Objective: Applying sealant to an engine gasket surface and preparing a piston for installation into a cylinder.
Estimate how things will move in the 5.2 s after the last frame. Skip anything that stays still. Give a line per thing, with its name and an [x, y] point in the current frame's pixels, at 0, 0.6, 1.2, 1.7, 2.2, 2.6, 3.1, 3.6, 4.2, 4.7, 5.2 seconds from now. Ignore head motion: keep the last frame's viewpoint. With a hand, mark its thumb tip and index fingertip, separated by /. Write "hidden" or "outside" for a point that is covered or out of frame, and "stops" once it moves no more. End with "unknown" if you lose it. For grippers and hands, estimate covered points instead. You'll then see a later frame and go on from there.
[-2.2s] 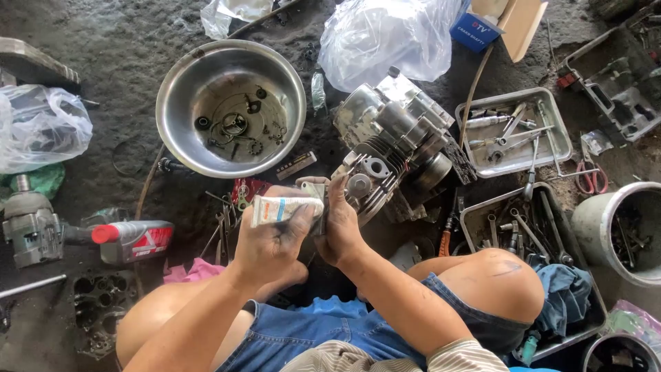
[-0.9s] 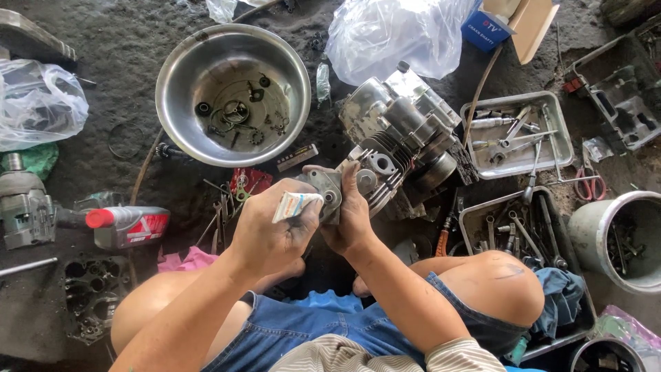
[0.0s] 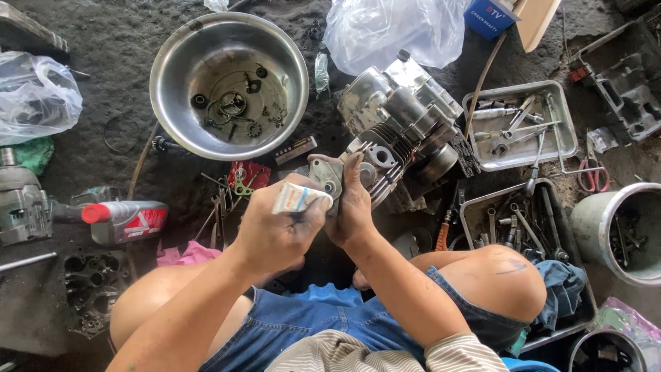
white sealant tube: [299, 198] [292, 196] [294, 195] [281, 187] [299, 189] [267, 170] [302, 192] [274, 163] [289, 166] stops
small grey metal engine cover: [326, 180] [335, 177] [332, 181] [328, 190] [327, 193] [344, 181] [331, 184] [320, 188] [318, 193] [323, 187] [319, 195]
left hand: [319, 200]/[325, 200] [310, 194]/[316, 198] [312, 193]/[316, 198] [303, 184]/[308, 182] [324, 183]/[326, 178] [278, 163]/[271, 194] [301, 196]/[300, 219] [288, 175]/[286, 175] [299, 173]/[285, 190] [307, 180]/[296, 190] [307, 174]/[294, 190]
right hand: [361, 152]/[314, 153] [377, 149]/[327, 146] [371, 152]/[322, 150] [363, 154]/[311, 158] [349, 157]/[312, 164] [376, 147]/[321, 159] [345, 144]/[294, 162] [342, 158]/[303, 169] [341, 154]/[297, 167] [348, 152]/[305, 163] [338, 156]/[293, 172]

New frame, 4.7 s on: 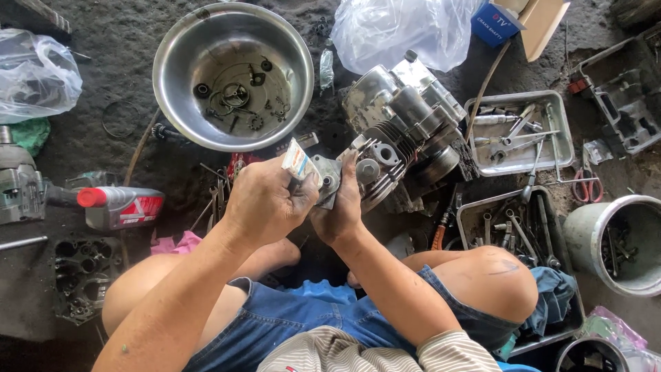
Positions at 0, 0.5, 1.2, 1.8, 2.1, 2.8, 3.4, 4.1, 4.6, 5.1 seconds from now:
white sealant tube: [299, 163] [299, 160] [304, 169] [293, 164] [319, 167] [285, 165] [258, 163] [289, 159] [286, 154] [284, 154]
small grey metal engine cover: [326, 181] [322, 188] [329, 177] [362, 178] [353, 180] [302, 190] [269, 194] [282, 185] stops
green gasket: hidden hidden hidden hidden hidden [243, 176] [195, 195] [276, 192] stops
left hand: [312, 173]/[300, 182] [312, 166]/[298, 182] [319, 180]/[301, 197] [288, 169]/[297, 190] [281, 153]/[257, 174] [248, 195]/[249, 188] [182, 206]/[186, 200] [266, 203]/[268, 225] [257, 212]/[251, 201] [265, 214]/[268, 207]
right hand: [354, 147]/[310, 156] [344, 150]/[298, 164] [353, 146]/[311, 154] [396, 140]/[339, 156] [385, 141]/[312, 150] [327, 154]/[285, 174] [288, 164]/[251, 169] [301, 172]/[268, 156] [286, 179]/[269, 154] [286, 178]/[269, 155]

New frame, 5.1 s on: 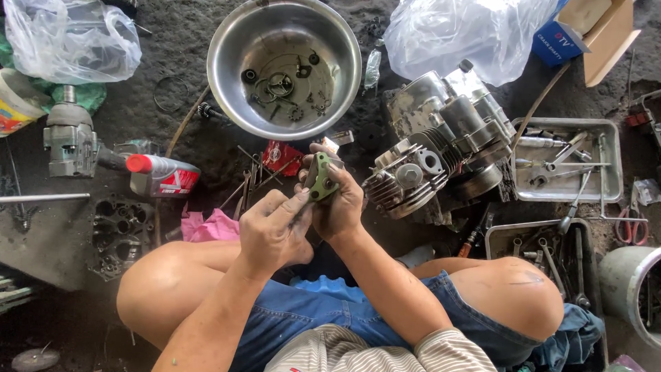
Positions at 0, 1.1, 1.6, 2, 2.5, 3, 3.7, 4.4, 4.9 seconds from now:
white sealant tube: [329, 146] [256, 172] [250, 179] [277, 190] [280, 188] [279, 191] [267, 183] [292, 188] [289, 192]
small grey metal engine cover: [322, 176] [317, 189] [310, 197] [307, 198] [305, 201] [305, 197] [301, 194] [311, 195] [302, 181]
green gasket: [321, 178] [316, 190] [309, 198] [306, 200] [304, 204] [304, 200] [303, 195] [302, 185] [301, 179]
left hand: [305, 201]/[310, 194] [270, 189]/[274, 192] [276, 180]/[271, 190] [295, 187]/[286, 197] [294, 185]/[284, 194] [293, 186]/[283, 193] [286, 181]/[276, 187] [304, 185]/[296, 195] [300, 190]/[294, 198]
right hand: [329, 169]/[314, 144] [319, 174]/[304, 159] [315, 207]/[312, 164] [307, 213]/[302, 174] [303, 214]/[296, 176] [301, 213]/[295, 174] [304, 207]/[299, 167] [297, 209]/[295, 167] [307, 205]/[306, 161]

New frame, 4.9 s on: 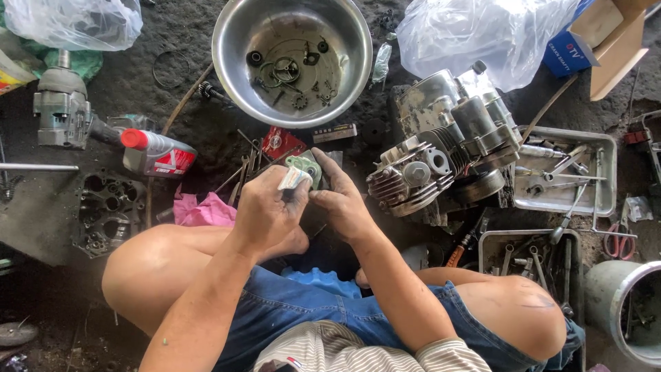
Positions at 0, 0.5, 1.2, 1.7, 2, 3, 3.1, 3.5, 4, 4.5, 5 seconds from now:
white sealant tube: [294, 179] [292, 176] [302, 183] [282, 171] [293, 174] [304, 180] [303, 184] [297, 181] [298, 183] [285, 169] [295, 169]
left hand: [306, 178]/[299, 185] [306, 178]/[296, 183] [315, 182]/[305, 190] [303, 174]/[292, 182] [306, 178]/[292, 187] [313, 182]/[305, 186] [314, 185]/[304, 191] [309, 183]/[299, 190] [313, 184]/[305, 190] [297, 167]/[287, 178] [313, 170]/[299, 181]
right hand: [310, 195]/[312, 149] [309, 195]/[313, 149] [312, 200]/[317, 148] [314, 195]/[321, 141] [319, 195]/[321, 142] [315, 197]/[316, 141] [315, 195]/[318, 141] [321, 192]/[324, 140] [318, 193]/[321, 140] [315, 195]/[316, 140] [306, 197]/[309, 140]

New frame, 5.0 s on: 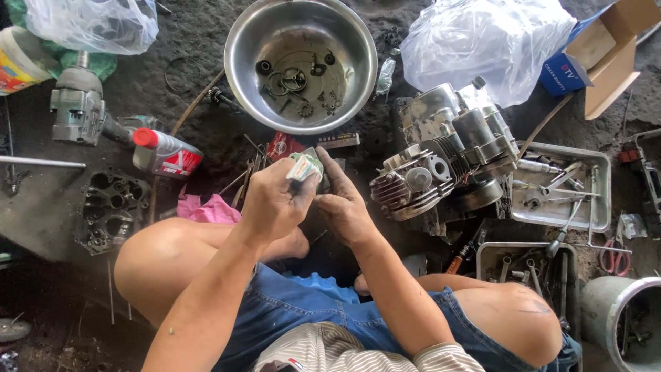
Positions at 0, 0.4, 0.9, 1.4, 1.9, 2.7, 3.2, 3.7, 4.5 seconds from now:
white sealant tube: [303, 168] [290, 153] [285, 156] [269, 149] [274, 151] [296, 209] [302, 201] [314, 169] [310, 169]
small grey metal engine cover: [313, 164] [311, 185] [315, 172] [312, 171] [313, 173] [327, 158] [324, 151] [345, 126] [342, 130]
green gasket: [311, 161] [309, 186] [314, 173] [312, 172] [312, 174] [326, 158] [326, 151] [347, 126] [344, 129]
left hand: [320, 170]/[307, 180] [309, 159]/[300, 165] [299, 159]/[291, 167] [287, 147]/[276, 161] [291, 154]/[282, 160] [294, 214]/[292, 213] [292, 196]/[298, 201] [266, 175]/[278, 176] [301, 187]/[280, 163]
right hand: [312, 197]/[316, 143] [309, 204]/[313, 149] [316, 202]/[322, 147] [316, 203]/[322, 148] [319, 204]/[322, 151] [347, 165]/[337, 133] [343, 139]/[327, 139] [367, 114]/[347, 119] [355, 115]/[353, 130]

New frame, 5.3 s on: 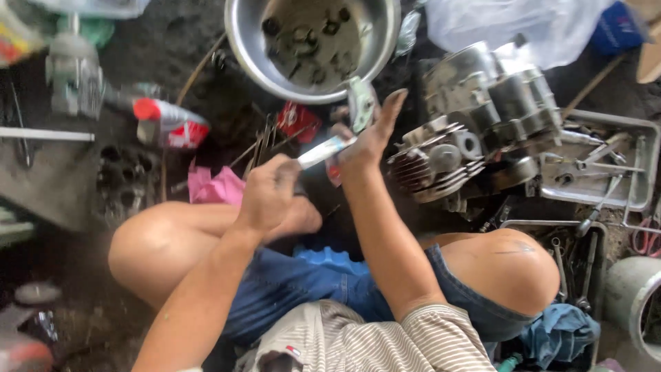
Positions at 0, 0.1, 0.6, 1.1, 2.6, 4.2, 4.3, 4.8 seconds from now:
white sealant tube: [322, 152] [326, 148] [211, 126] hidden hidden [239, 124] stops
small grey metal engine cover: [358, 104] [362, 101] [340, 124] [316, 126] [426, 149] [417, 164] stops
green gasket: [360, 104] [364, 101] [338, 122] [313, 123] hidden hidden hidden hidden
left hand: [295, 163]/[298, 174] [307, 164]/[291, 176] [190, 135]/[177, 157] [255, 137]/[267, 114] [407, 135]/[424, 125] [302, 71]/[313, 64] [297, 54]/[299, 55] [331, 60]/[337, 61]
right hand: [405, 91]/[359, 81] [411, 93]/[363, 78] [375, 115]/[341, 103] [368, 112]/[322, 95] [460, 154]/[470, 134] [525, 110]/[566, 86] [512, 106]/[546, 84] [521, 115]/[542, 101]

